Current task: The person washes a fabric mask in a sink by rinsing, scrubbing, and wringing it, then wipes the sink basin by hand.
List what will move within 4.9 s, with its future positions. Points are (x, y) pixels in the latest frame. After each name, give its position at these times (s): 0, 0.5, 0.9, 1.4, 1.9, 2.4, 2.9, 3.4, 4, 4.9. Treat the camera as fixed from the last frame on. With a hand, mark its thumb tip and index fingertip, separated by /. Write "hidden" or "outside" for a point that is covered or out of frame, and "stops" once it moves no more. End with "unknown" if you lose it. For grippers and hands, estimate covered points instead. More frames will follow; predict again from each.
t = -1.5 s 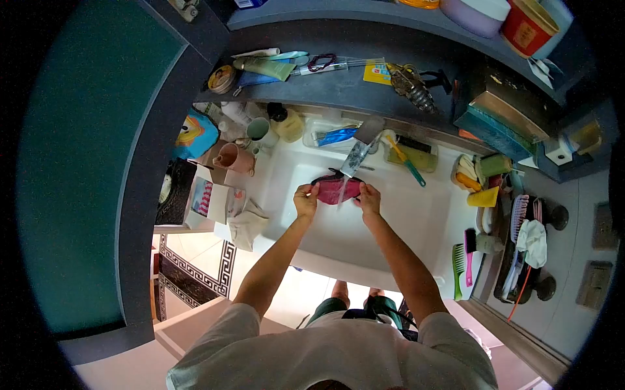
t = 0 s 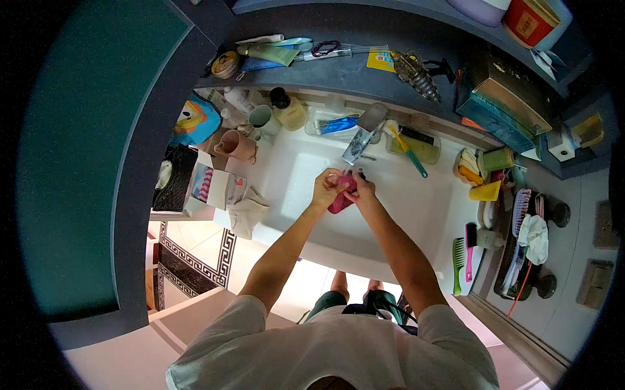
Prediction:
pink and black cloth: (343, 192) (342, 191) (343, 193) (342, 188) (342, 190) (347, 187) (336, 178) (344, 192) (352, 177) (357, 189)
left hand: (348, 185)/(344, 174) (330, 173)/(332, 174) (330, 173)/(339, 177) (338, 170)/(342, 168) (333, 177)/(343, 178) (336, 176)/(339, 173) (330, 169)/(341, 170) (338, 170)/(346, 172) (323, 158)/(335, 158) (355, 162)/(362, 164)
right hand: (355, 169)/(354, 174) (359, 170)/(356, 173) (350, 175)/(345, 175) (341, 201)/(347, 186) (346, 176)/(354, 176) (352, 172)/(358, 171) (335, 180)/(346, 176) (348, 170)/(351, 172) (369, 182)/(367, 183) (362, 143)/(365, 120)

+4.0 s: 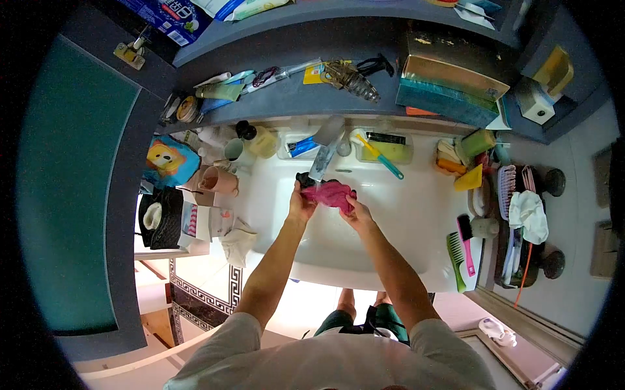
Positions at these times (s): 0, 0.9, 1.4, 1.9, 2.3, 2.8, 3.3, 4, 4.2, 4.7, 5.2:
pink and black cloth: (328, 193) (332, 203) (346, 225) (348, 247) (285, 225) (273, 220) (287, 220) (306, 230) (285, 225) (263, 224) (270, 232)
left hand: (297, 179)/(308, 177) (324, 178)/(333, 178) (344, 213)/(350, 213) (347, 230)/(340, 224) (280, 213)/(274, 199) (277, 213)/(273, 213) (286, 212)/(283, 212) (289, 223)/(294, 224) (265, 224)/(274, 222) (242, 226)/(253, 219) (251, 233)/(261, 229)
right hand: (346, 195)/(346, 195) (320, 158)/(318, 135) (375, 226)/(367, 233) (350, 227)/(342, 229) (295, 218)/(286, 218) (266, 238)/(273, 226) (284, 229)/(291, 222) (404, 207)/(395, 217) (408, 215)/(402, 224) (400, 240)/(403, 235) (340, 276)/(340, 248)

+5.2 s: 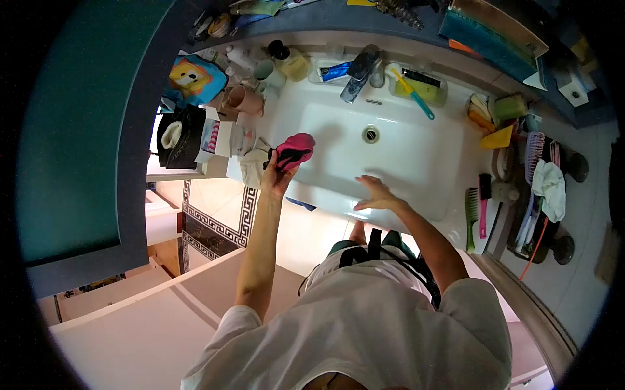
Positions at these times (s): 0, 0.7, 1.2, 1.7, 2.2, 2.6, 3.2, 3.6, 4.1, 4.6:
pink and black cloth: (293, 151) (307, 160) (340, 141) (357, 125) (344, 122) (352, 125) (338, 123) (340, 128) (361, 123) (345, 121)
left hand: (273, 150)/(283, 147) (289, 157)/(294, 154) (331, 131)/(326, 124) (355, 117)/(355, 102) (323, 127)/(327, 121) (340, 122)/(339, 116) (291, 97)/(299, 98) (325, 137)/(322, 113) (352, 124)/(353, 112) (328, 123)/(332, 111)
right hand: (356, 207)/(360, 179) (375, 130)/(381, 110) (366, 66)/(366, 48) (370, 123)/(376, 107) (362, 106)/(359, 109) (348, 110)/(349, 107) (387, 123)/(388, 131) (353, 105)/(343, 108) (391, 122)/(387, 125) (357, 104)/(353, 105)

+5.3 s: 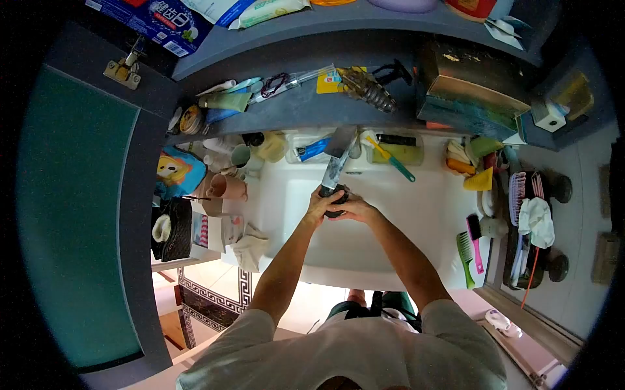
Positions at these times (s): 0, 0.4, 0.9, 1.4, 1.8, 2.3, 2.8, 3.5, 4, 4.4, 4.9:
pink and black cloth: (336, 200) (330, 192) (343, 197) (338, 208) (366, 229) (408, 222) (405, 215) (308, 242) stops
left hand: (342, 192)/(336, 186) (333, 181)/(333, 182) (353, 195)/(345, 180) (347, 198)/(338, 190) (366, 221)/(362, 205) (424, 222)/(428, 195) (411, 202)/(407, 204) (302, 230)/(303, 231) (294, 232)/(299, 236) (295, 243)/(294, 242) (296, 242)/(295, 241)
right hand: (330, 207)/(330, 192) (328, 212)/(330, 192) (347, 173)/(345, 149) (332, 192)/(325, 176) (396, 205)/(379, 208) (405, 239)/(393, 223) (387, 236)/(395, 225) (299, 258)/(312, 238) (302, 260)/(312, 228) (326, 241)/(328, 237) (364, 204)/(363, 196)

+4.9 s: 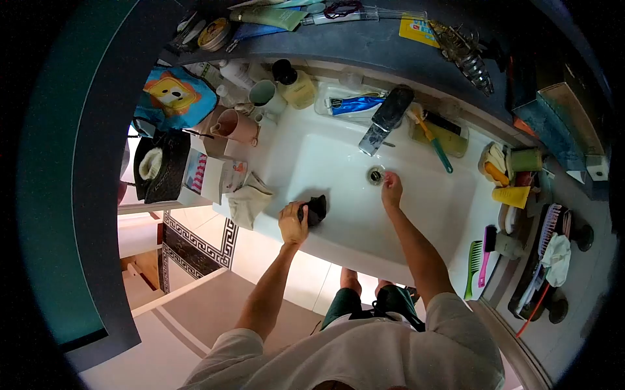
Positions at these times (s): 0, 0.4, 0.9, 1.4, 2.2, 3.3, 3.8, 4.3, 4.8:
pink and black cloth: (313, 211) (313, 210) (312, 209) (307, 213) (368, 206) (406, 225) (392, 237) (394, 236) (394, 219)
left hand: (305, 206)/(303, 204) (304, 207)/(303, 204) (304, 207)/(303, 205) (299, 206)/(298, 202) (299, 202)/(302, 206) (374, 199)/(392, 193) (373, 253)/(357, 230) (298, 226)/(292, 211) (334, 205)/(339, 207)
right hand: (385, 180)/(386, 171) (369, 187)/(370, 171) (334, 198)/(330, 185) (309, 224)/(310, 206) (425, 186)/(416, 190) (461, 179)/(447, 171) (453, 203)/(444, 196) (489, 226)/(479, 210) (470, 208)/(466, 218)

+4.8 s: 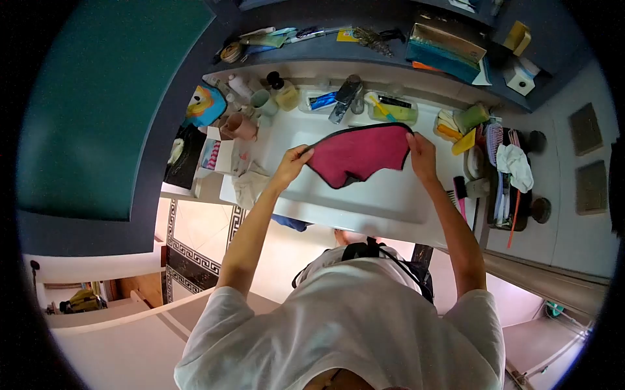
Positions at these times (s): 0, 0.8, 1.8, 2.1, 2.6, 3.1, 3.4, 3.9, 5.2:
pink and black cloth: (356, 154) (290, 188) (275, 191) (272, 188) (261, 186) (268, 181) (279, 186) (271, 193) (325, 145)
left hand: (314, 151)/(318, 155) (302, 164)/(306, 157) (290, 182)/(297, 169) (289, 178)/(292, 166) (277, 177)/(281, 162) (282, 173)/(289, 157) (296, 177)/(304, 162) (290, 186)/(292, 165) (338, 124)/(344, 119)
right hand: (409, 134)/(413, 147) (391, 182)/(391, 184) (348, 180)/(348, 164) (317, 154)/(313, 138) (311, 162)/(313, 150) (325, 179)/(329, 158) (332, 184)/(330, 164) (354, 155)/(358, 138) (337, 126)/(332, 132)

